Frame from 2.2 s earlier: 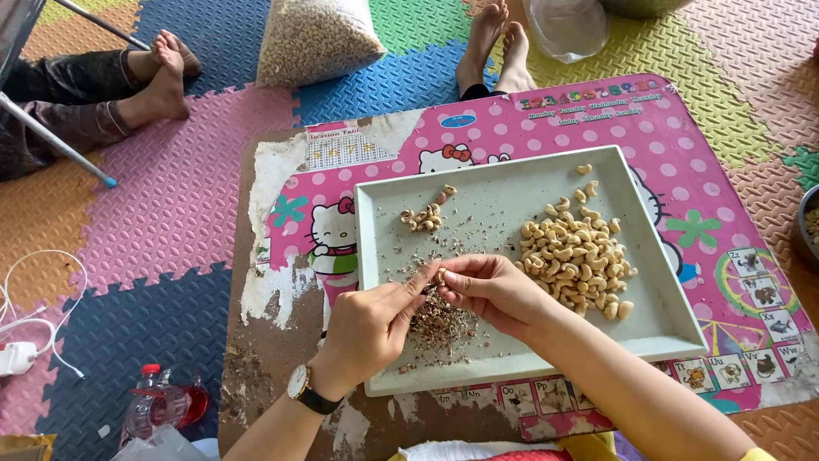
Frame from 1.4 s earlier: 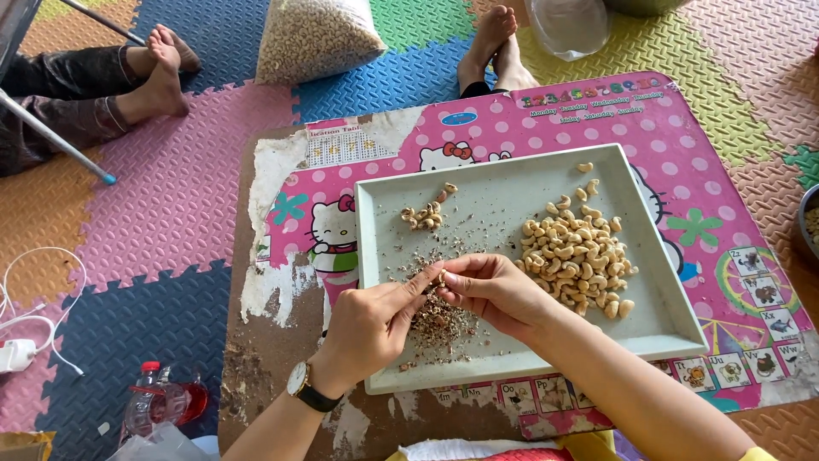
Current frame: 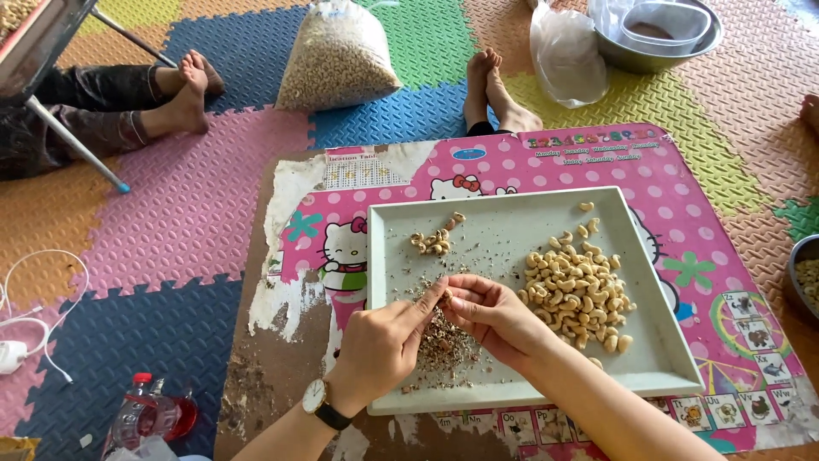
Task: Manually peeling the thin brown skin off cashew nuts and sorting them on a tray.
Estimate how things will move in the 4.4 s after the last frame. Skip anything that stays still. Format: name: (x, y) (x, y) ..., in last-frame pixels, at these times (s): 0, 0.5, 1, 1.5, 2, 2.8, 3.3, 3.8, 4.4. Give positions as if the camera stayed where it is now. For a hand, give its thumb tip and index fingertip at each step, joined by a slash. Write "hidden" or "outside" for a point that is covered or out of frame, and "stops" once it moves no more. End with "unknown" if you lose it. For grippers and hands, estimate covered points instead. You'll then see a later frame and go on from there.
small dark peeling knife: (429, 311) (433, 309) (432, 308) (433, 310) (418, 302) (432, 305) (406, 310) (404, 315) (399, 295)
left hand: (417, 321)/(441, 280) (412, 319)/(441, 281) (426, 316)/(446, 281) (412, 319)/(440, 284) (421, 311)/(430, 290) (417, 318)/(439, 283) (420, 313)/(425, 281) (418, 312)/(399, 328) (396, 300)/(411, 290)
right hand: (456, 306)/(445, 282) (455, 306)/(448, 286) (454, 311)/(452, 283) (453, 310)/(452, 288) (454, 310)/(458, 280) (455, 307)/(461, 283) (534, 274)/(527, 254) (513, 294)/(499, 289) (431, 255)/(432, 251)

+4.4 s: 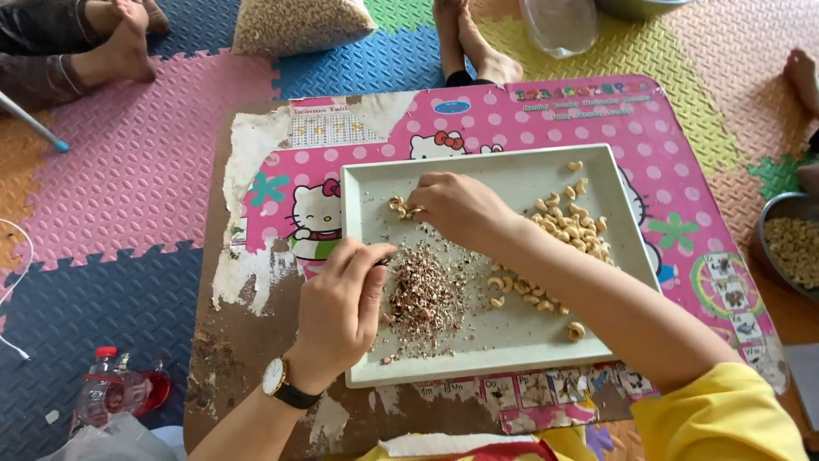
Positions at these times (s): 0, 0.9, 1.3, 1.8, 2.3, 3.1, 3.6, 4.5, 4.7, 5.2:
small dark peeling knife: (381, 262) (426, 281) stops
cashew nut: (412, 209) (440, 270) (442, 264) (441, 270) (438, 266) (428, 266) (432, 267) stops
left hand: (378, 268)/(394, 256) (419, 296)/(434, 253) (417, 294)/(434, 255) (417, 297)/(437, 253) (418, 289)/(436, 249) (411, 282)/(429, 246) (397, 288)/(431, 247) (406, 289)/(433, 248) (396, 283)/(431, 251) (395, 291)/(436, 250)
right hand: (415, 216)/(416, 212) (453, 269)/(436, 257) (454, 270)/(438, 260) (453, 274)/(439, 264) (450, 273)/(437, 261) (444, 276)/(433, 261) (443, 277)/(433, 261) (439, 282)/(434, 263) stops

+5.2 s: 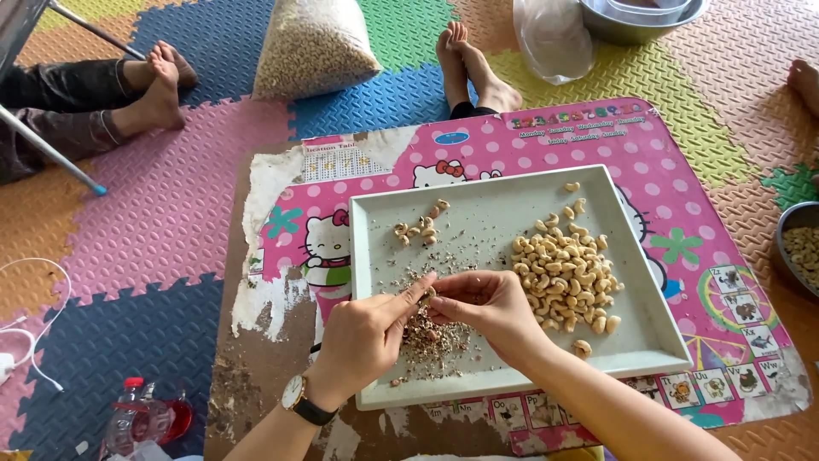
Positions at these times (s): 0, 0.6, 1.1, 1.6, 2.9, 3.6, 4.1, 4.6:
left hand: (394, 314)/(430, 274) (401, 306)/(425, 273) (410, 316)/(436, 279) (406, 307)/(435, 285) (404, 312)/(434, 281) (410, 311)/(423, 269) (411, 311)/(427, 274) (395, 309)/(426, 274)

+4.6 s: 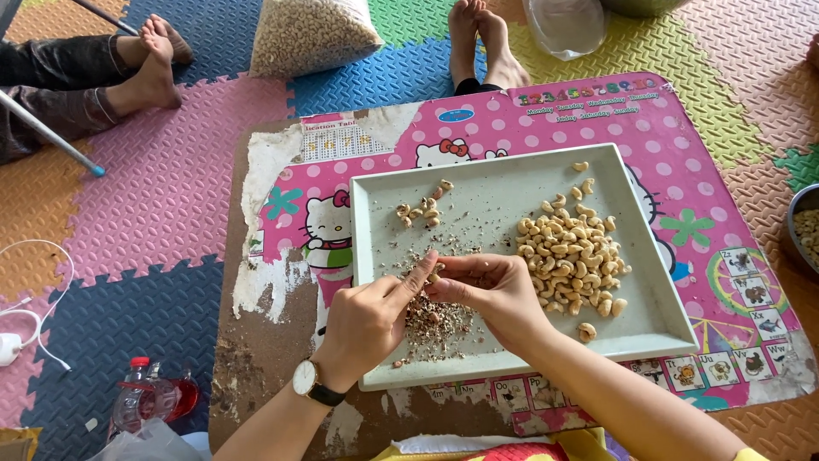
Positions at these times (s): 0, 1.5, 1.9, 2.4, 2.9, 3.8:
left hand: (397, 292)/(429, 257) (408, 304)/(426, 255) (415, 299)/(424, 257) (396, 301)/(434, 260) (418, 299)/(439, 265) (420, 297)/(436, 262)

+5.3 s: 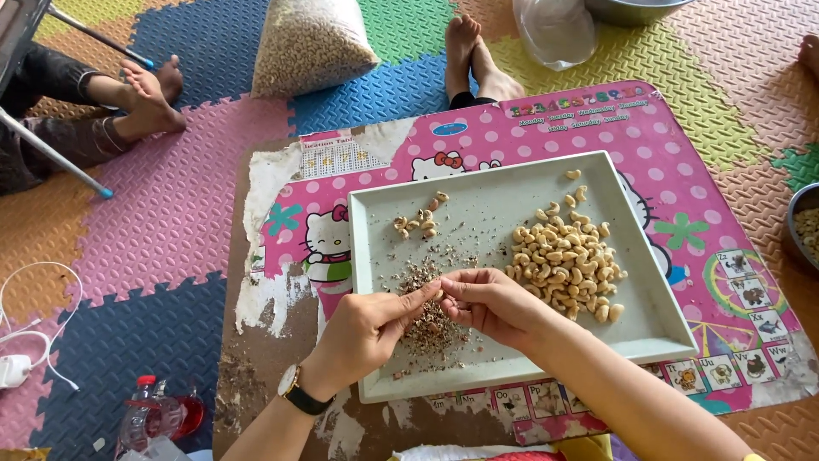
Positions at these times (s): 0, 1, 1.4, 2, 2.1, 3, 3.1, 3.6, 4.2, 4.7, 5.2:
small dark peeling knife: (426, 303) (426, 304) (425, 303) (419, 310) (419, 309) (423, 313) (425, 314) (423, 312) (423, 311) (421, 309) (387, 301)
left hand: (417, 316)/(437, 284) (405, 316)/(436, 286) (416, 312)/(437, 289) (417, 316)/(434, 286) (417, 315)/(434, 286) (419, 323)/(430, 283) (423, 325)/(431, 282) (414, 318)/(430, 288) (414, 318)/(431, 287) (415, 318)/(434, 285) (391, 300)/(402, 255)

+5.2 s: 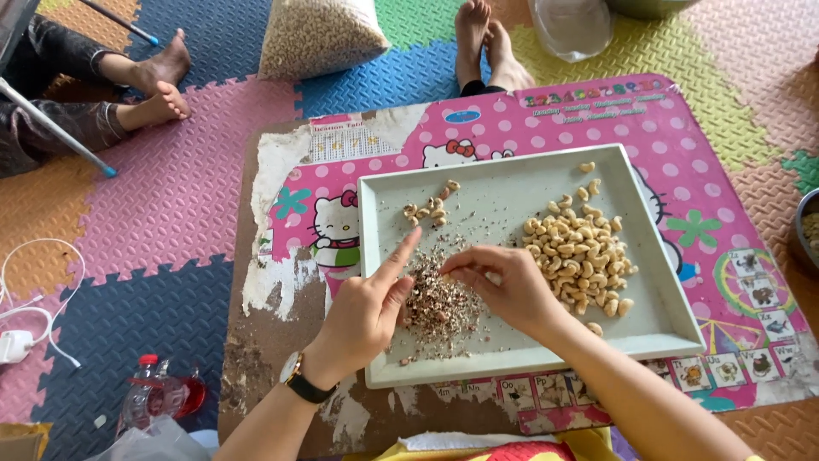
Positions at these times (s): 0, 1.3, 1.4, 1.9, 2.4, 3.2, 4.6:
small dark peeling knife: (402, 283) (408, 282) (409, 283) (407, 292) (392, 274) (420, 274) (420, 274)
cashew nut: hidden hidden hidden (399, 212) (429, 264) stops
left hand: (406, 283)/(418, 238) (411, 286)/(412, 288) (412, 287)/(413, 290) (411, 298)/(417, 295) (401, 283)/(403, 277) (408, 290)/(423, 251) (412, 287)/(428, 250)
right hand: (453, 272)/(442, 268) (464, 254)/(441, 257) (435, 226)/(425, 226) (401, 230)/(402, 224) (446, 272)/(435, 257) (447, 274)/(439, 261) (436, 282)/(436, 267)

